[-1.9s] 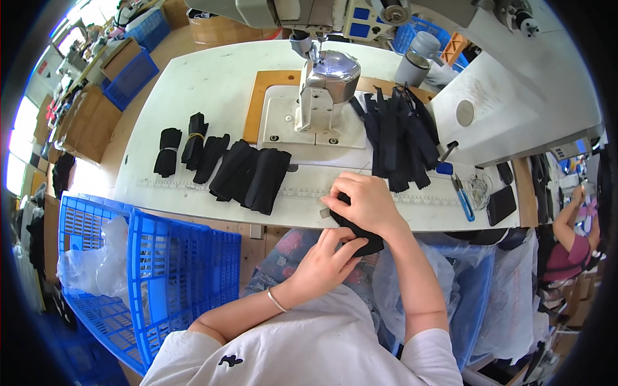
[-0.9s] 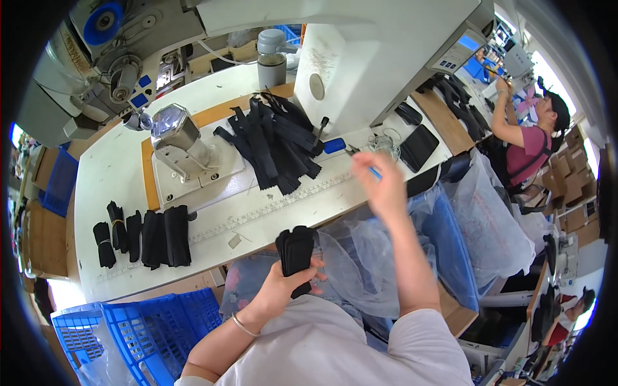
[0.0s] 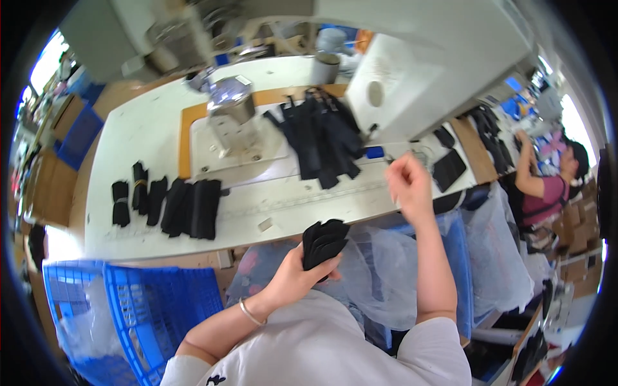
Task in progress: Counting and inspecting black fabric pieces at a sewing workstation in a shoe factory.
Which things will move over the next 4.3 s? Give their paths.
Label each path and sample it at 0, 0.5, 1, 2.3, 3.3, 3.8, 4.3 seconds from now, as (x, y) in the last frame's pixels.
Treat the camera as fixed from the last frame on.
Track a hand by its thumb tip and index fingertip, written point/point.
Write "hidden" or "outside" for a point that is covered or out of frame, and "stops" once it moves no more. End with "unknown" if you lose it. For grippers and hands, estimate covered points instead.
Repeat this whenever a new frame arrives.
bundle of black fabric strips: (323, 247) (277, 264) (222, 249) (116, 192) (113, 199) stops
white rubber band: (399, 183) (317, 222) (269, 254) hidden (113, 193) stops
small stack of black fabric strips: (156, 200) (156, 200) (156, 200) (156, 200) (149, 196) (180, 196) hidden
left hand: (335, 262)/(337, 251) (300, 272)/(296, 239) (257, 256)/(266, 233) (149, 193)/(142, 189) (147, 208)/(146, 203) (193, 213)/(186, 197) (215, 220)/(202, 201)
right hand: (386, 172)/(389, 176) (344, 214)/(339, 220) (337, 233)/(324, 227) (263, 294)/(254, 279) (272, 302)/(262, 291) (261, 275)/(250, 262) (224, 219)/(224, 188)

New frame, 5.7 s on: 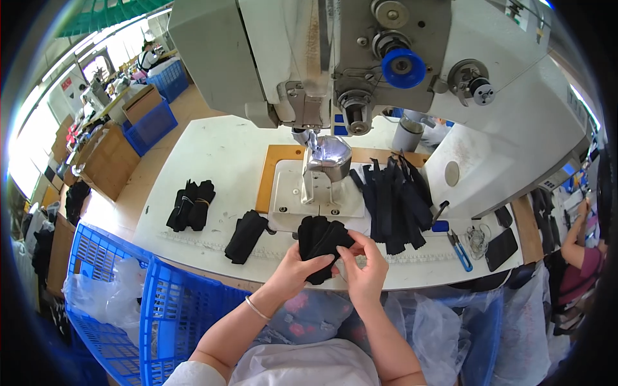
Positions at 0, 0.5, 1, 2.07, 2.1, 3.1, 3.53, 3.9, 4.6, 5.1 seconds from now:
left hand: (331, 258)/(334, 244) (329, 257)/(333, 246) (322, 256)/(330, 243) (333, 257)/(334, 243) (333, 257)/(334, 243) (330, 257)/(334, 248) (321, 251)/(333, 248) (315, 246)/(329, 242) (325, 255)/(334, 245) (318, 255)/(331, 247)
right hand: (340, 250)/(350, 232) (347, 248)/(353, 236) (344, 248)/(350, 243) (341, 250)/(348, 236) (342, 250)/(348, 236) (340, 243)/(346, 228) (340, 244)/(340, 230) (345, 243)/(351, 238) (340, 250)/(344, 232) (335, 247)/(346, 247)

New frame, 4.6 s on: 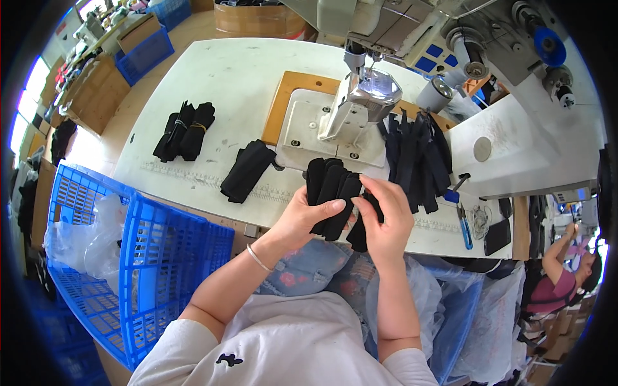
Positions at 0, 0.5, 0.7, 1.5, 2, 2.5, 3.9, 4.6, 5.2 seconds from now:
left hand: (343, 204)/(349, 193) (336, 203)/(346, 194) (335, 198)/(348, 192) (346, 205)/(351, 189) (345, 208)/(346, 194) (339, 198)/(345, 186) (329, 181)/(346, 190) (339, 193)/(348, 189) (339, 193)/(345, 189)
right hand: (357, 199)/(367, 180) (352, 196)/(365, 197) (357, 197)/(370, 201) (356, 198)/(367, 173) (356, 198)/(358, 180) (360, 198)/(363, 189) (376, 196)/(383, 192) (352, 196)/(362, 178) (352, 194)/(353, 177)

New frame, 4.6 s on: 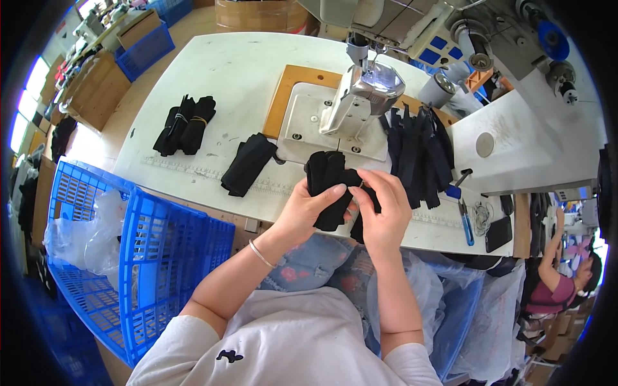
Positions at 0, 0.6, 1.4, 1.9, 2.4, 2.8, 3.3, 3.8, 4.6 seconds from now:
left hand: (342, 186)/(351, 184) (342, 187)/(348, 183) (348, 188)/(353, 183) (348, 194)/(350, 181) (345, 189)/(347, 174) (341, 181)/(347, 179) (341, 186)/(353, 189) (328, 172)/(349, 181) (335, 181)/(352, 196)
right hand: (355, 190)/(365, 172) (355, 188)/(356, 171) (372, 197)/(383, 173) (358, 191)/(364, 176) (362, 191)/(370, 180) (409, 186)/(408, 179) (355, 193)/(359, 179) (373, 196)/(380, 190) (350, 191)/(355, 169)

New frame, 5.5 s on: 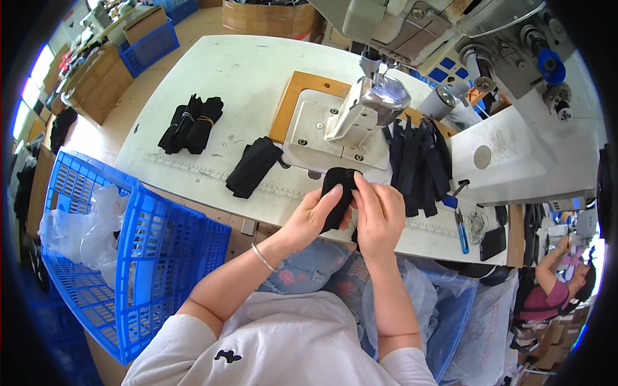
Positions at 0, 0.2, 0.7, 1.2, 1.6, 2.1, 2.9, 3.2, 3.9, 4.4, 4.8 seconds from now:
thick stack of black fabric strips: (337, 197) (337, 197) (332, 193) (332, 193) (335, 196) (317, 205) (257, 196) (273, 198) (272, 210) (254, 209) (264, 209)
left hand: (336, 185)/(354, 203) (335, 184)/(353, 202) (331, 178)/(352, 188) (327, 173)/(352, 178) (341, 188)/(355, 182) (325, 205)/(335, 208) (270, 200)/(271, 181) (288, 207)/(280, 195) (256, 197)/(285, 204) (245, 195)/(268, 193) (261, 201)/(276, 203)
right hand: (355, 193)/(358, 175) (356, 192)/(359, 176) (364, 198)/(369, 194) (394, 195)/(391, 182) (373, 194)/(375, 176) (330, 194)/(337, 186) (318, 174)/(315, 170) (311, 171)/(306, 165) (299, 194)/(295, 178) (303, 188)/(306, 178) (290, 190)/(293, 165)

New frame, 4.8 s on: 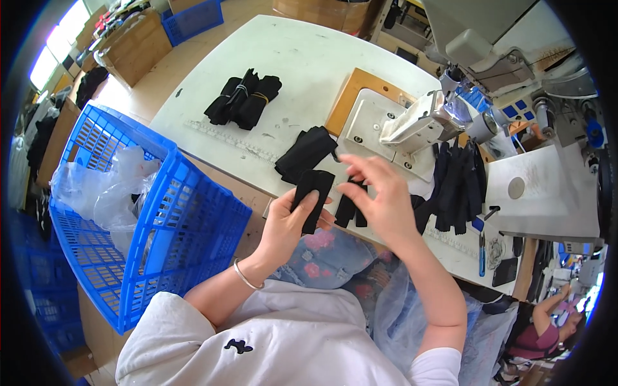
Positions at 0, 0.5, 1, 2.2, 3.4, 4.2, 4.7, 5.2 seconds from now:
thick stack of black fabric strips: (311, 200) (312, 204) (302, 196) (365, 204) hidden hidden hidden hidden
stack of black fabric strips: (305, 153) (305, 153) (305, 153) (306, 154) (326, 181) (308, 175) (308, 180) (311, 184)
left hand: (311, 191)/(324, 195) (306, 188)/(328, 197) (303, 183)/(318, 187) (308, 163)/(295, 164) (331, 203)/(338, 182) (303, 165)/(325, 172) (303, 170)/(325, 185) (309, 174)/(331, 191)
right hand: (343, 185)/(350, 161) (338, 195)/(341, 188) (369, 174)/(372, 166) (376, 184)/(377, 175) (339, 166)/(343, 140) (383, 159)/(377, 154) (379, 163)/(373, 164) (363, 169)/(364, 160)

